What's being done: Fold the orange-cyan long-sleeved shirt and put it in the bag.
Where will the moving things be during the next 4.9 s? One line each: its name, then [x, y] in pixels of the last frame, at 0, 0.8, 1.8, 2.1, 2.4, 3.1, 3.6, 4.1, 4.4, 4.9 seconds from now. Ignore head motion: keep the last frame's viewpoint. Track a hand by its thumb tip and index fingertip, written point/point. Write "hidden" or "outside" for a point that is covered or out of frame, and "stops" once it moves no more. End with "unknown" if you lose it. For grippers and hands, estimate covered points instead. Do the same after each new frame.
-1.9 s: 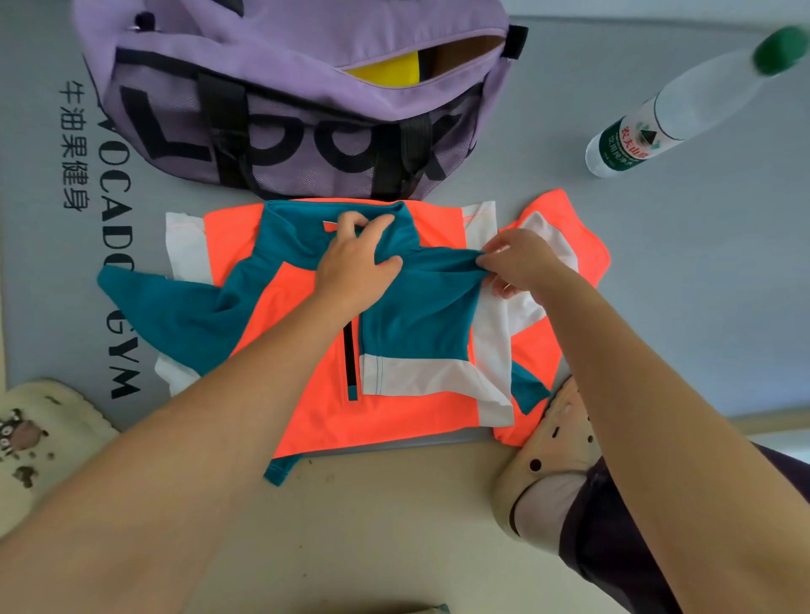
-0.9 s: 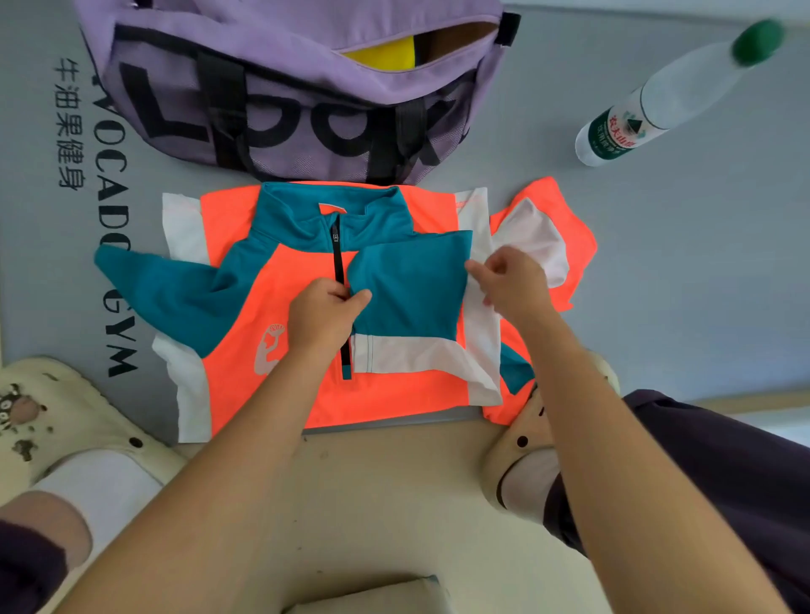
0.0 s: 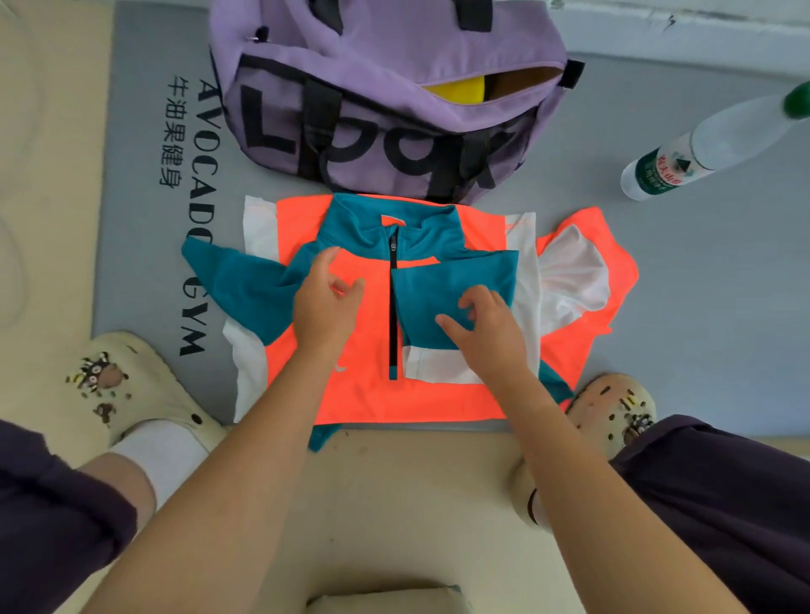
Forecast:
left hand: [360, 281]/[338, 249] [199, 284]/[171, 290] [285, 292]/[279, 314] [253, 276]/[258, 277] [268, 325]/[256, 335] [288, 351]/[259, 391] [277, 294]/[271, 307] [285, 324]/[276, 335] [282, 315]/[275, 317] [270, 256]/[267, 257]
right hand: [441, 317]/[464, 310] [326, 347]/[341, 284] [318, 308]/[315, 321] [320, 292]/[326, 312] [317, 297]/[322, 309] [341, 303]/[345, 306] [353, 323]/[369, 331] [364, 320]/[389, 327] [351, 346]/[375, 342] [360, 363]/[378, 345]

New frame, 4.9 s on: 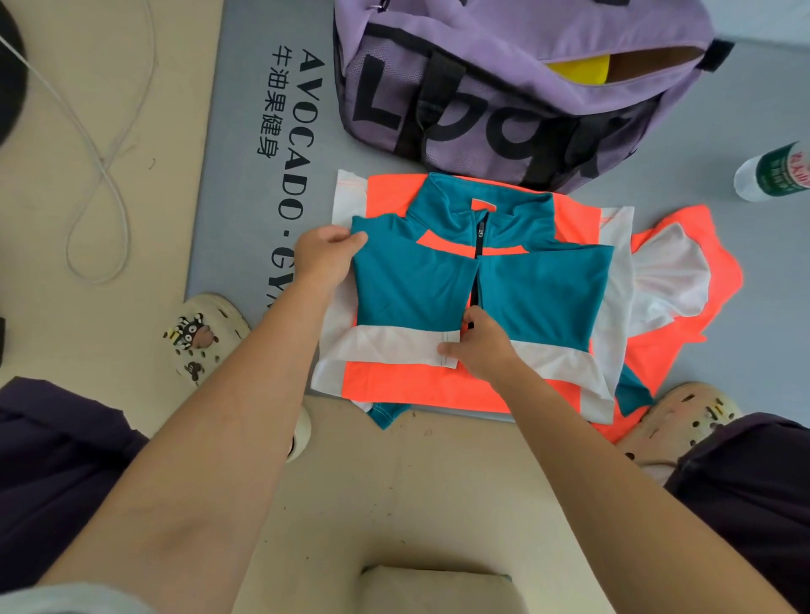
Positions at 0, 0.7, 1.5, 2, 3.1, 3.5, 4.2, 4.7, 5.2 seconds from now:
orange-cyan long-sleeved shirt: [473, 295] [470, 296] [474, 301] [475, 299] [433, 290] [411, 293] [398, 292] [398, 286] [427, 312]
left hand: [363, 233]/[358, 234] [422, 281]/[408, 259] [479, 318]/[459, 283] [601, 343]/[578, 329] [430, 314]/[428, 321] [375, 304]/[358, 323] [339, 299]/[334, 306] [341, 295]/[324, 301] [490, 293]/[504, 290]
right hand: [437, 348]/[460, 331] [526, 304]/[549, 305] [587, 369]/[611, 386] [568, 369]/[563, 352] [454, 212]/[466, 213] [380, 224]/[391, 219] [456, 294]/[452, 295] [452, 294]/[458, 305] [492, 321]/[488, 321]

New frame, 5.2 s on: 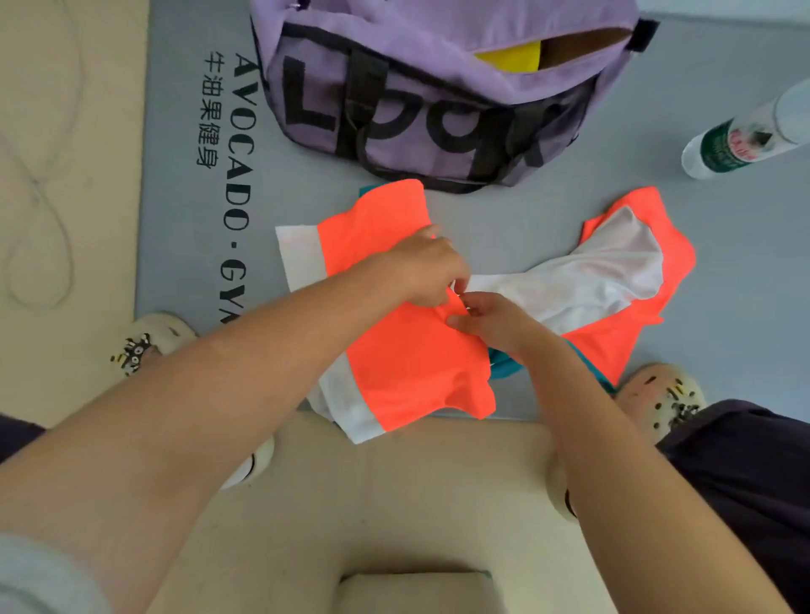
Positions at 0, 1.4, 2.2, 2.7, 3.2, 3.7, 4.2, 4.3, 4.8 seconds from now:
orange-cyan long-sleeved shirt: [383, 314] [409, 261] [405, 268] [398, 276] [398, 276] [419, 273] [418, 274] [416, 274] [434, 253]
left hand: [444, 291]/[460, 287] [309, 196]/[305, 195] [311, 249]/[312, 254] [287, 252]/[267, 264] [374, 308]/[355, 329] [376, 282]/[337, 308] [408, 299]/[398, 296] [396, 295]/[393, 293] [351, 219]/[342, 195]
right hand: [449, 319]/[446, 318] [495, 219]/[501, 219] [488, 287]/[494, 286] [498, 258]/[525, 253] [405, 233]/[420, 211] [448, 231]/[470, 226] [442, 222]/[457, 224] [445, 213]/[457, 223] [520, 211]/[514, 169]

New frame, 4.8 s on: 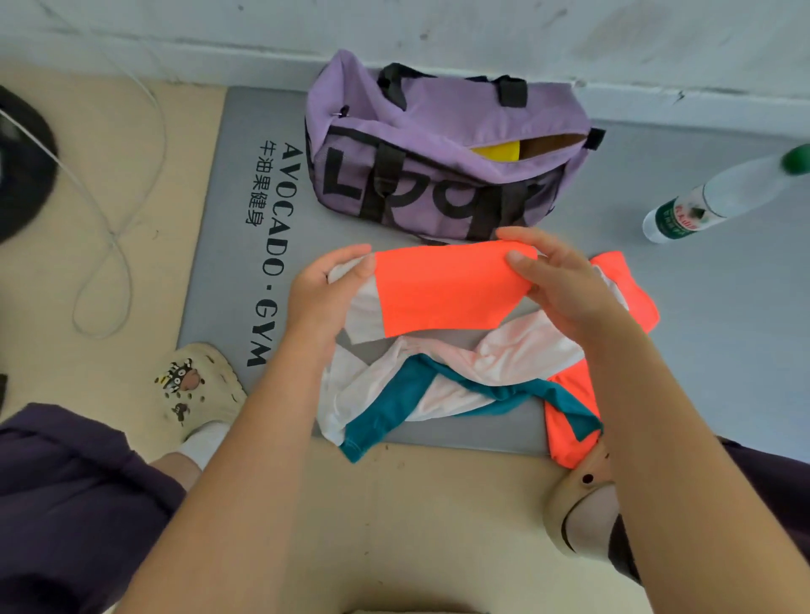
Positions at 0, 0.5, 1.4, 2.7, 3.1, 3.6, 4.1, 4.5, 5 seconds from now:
orange-cyan long-sleeved shirt: [438, 290] [447, 300] [447, 321] [457, 327] [454, 317] [465, 301] [505, 180] [505, 178] [454, 184]
left hand: [374, 263]/[368, 245] [380, 285]/[363, 288] [396, 310]/[382, 319] [442, 308]/[434, 308] [402, 289]/[402, 290] [415, 287]/[416, 290] [455, 153]/[451, 147] [449, 154]/[444, 152] [425, 165]/[415, 160]
right hand: [504, 260]/[498, 228] [516, 288]/[513, 269] [480, 307]/[485, 311] [499, 306]/[498, 296] [503, 299]/[497, 297] [509, 286]/[506, 290] [557, 157]/[552, 161] [553, 159]/[549, 160] [492, 145]/[510, 149]

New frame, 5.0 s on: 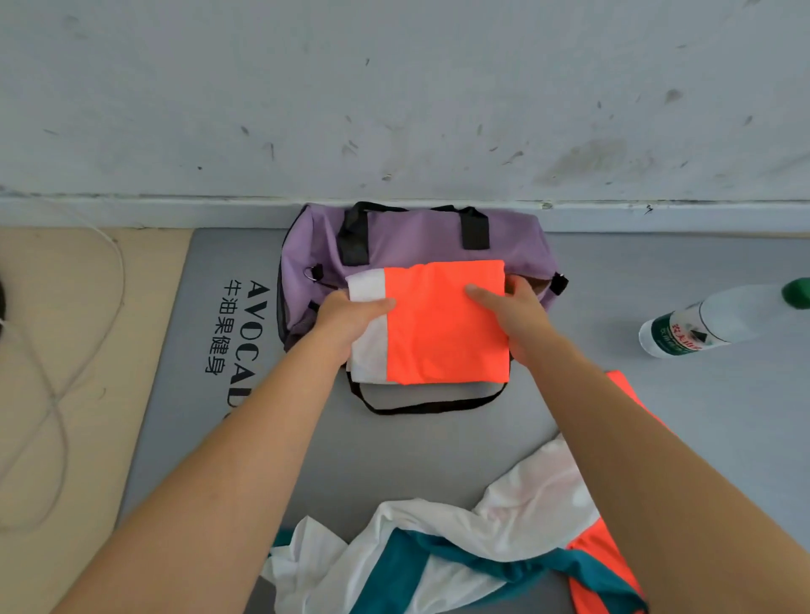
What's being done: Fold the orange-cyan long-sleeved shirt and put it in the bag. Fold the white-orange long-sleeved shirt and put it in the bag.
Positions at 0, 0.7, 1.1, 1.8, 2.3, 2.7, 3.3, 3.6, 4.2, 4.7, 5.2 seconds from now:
orange-cyan long-sleeved shirt: [429, 323] [421, 289] [417, 257] [421, 269] stops
white-orange long-sleeved shirt: [481, 542] [481, 542] [481, 542] [481, 542] [481, 546] [455, 595] hidden hidden hidden hidden hidden
left hand: [395, 307]/[385, 298] [377, 261]/[347, 243] [374, 246]/[353, 221] [362, 288]/[336, 282] [439, 554]/[416, 542] [371, 454]/[374, 480] unknown
right hand: [465, 284]/[484, 280] [453, 242]/[487, 226] [461, 242]/[472, 239] [480, 293]/[500, 301] [482, 561]/[491, 504] [463, 559]/[474, 569] unknown

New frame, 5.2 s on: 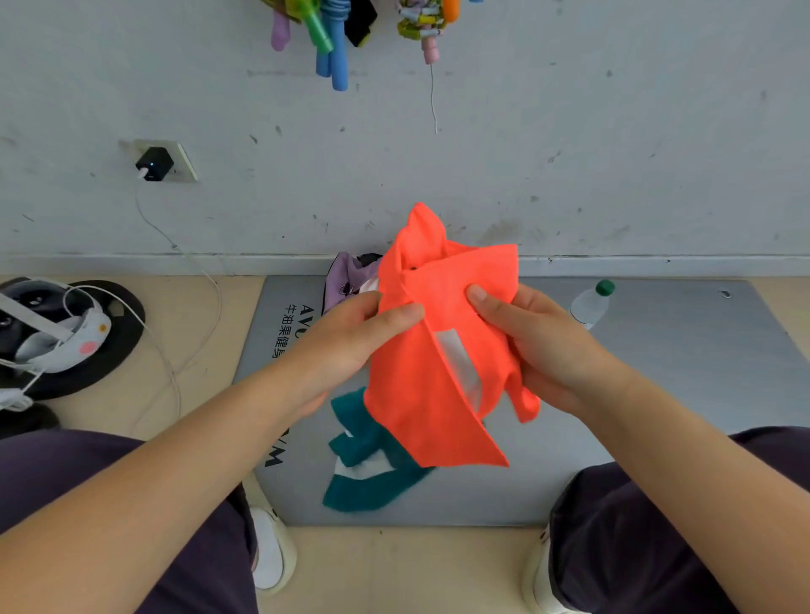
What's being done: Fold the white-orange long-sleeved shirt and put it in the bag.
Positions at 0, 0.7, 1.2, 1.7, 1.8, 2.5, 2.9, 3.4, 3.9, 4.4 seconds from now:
white-orange long-sleeved shirt: [428, 367] [437, 377] [436, 386] [431, 382] [424, 388] [434, 413] [426, 387] [422, 396] [434, 421] [423, 419]
left hand: [426, 305]/[423, 311] [369, 253]/[352, 297] [357, 281]/[351, 293] [339, 260]/[329, 288] [341, 265]/[326, 291] [361, 322]/[291, 329] [339, 294]/[346, 305] [345, 352]/[284, 343] [346, 360]/[288, 350] [332, 369]/[301, 358]
right hand: [471, 294]/[446, 294] [512, 270]/[493, 291] [529, 305]/[515, 300] [547, 270]/[533, 284] [555, 266]/[541, 280] [528, 321]/[550, 338] [554, 286]/[558, 308] [534, 338]/[540, 349] [545, 371]/[537, 371] [542, 385]/[540, 381]

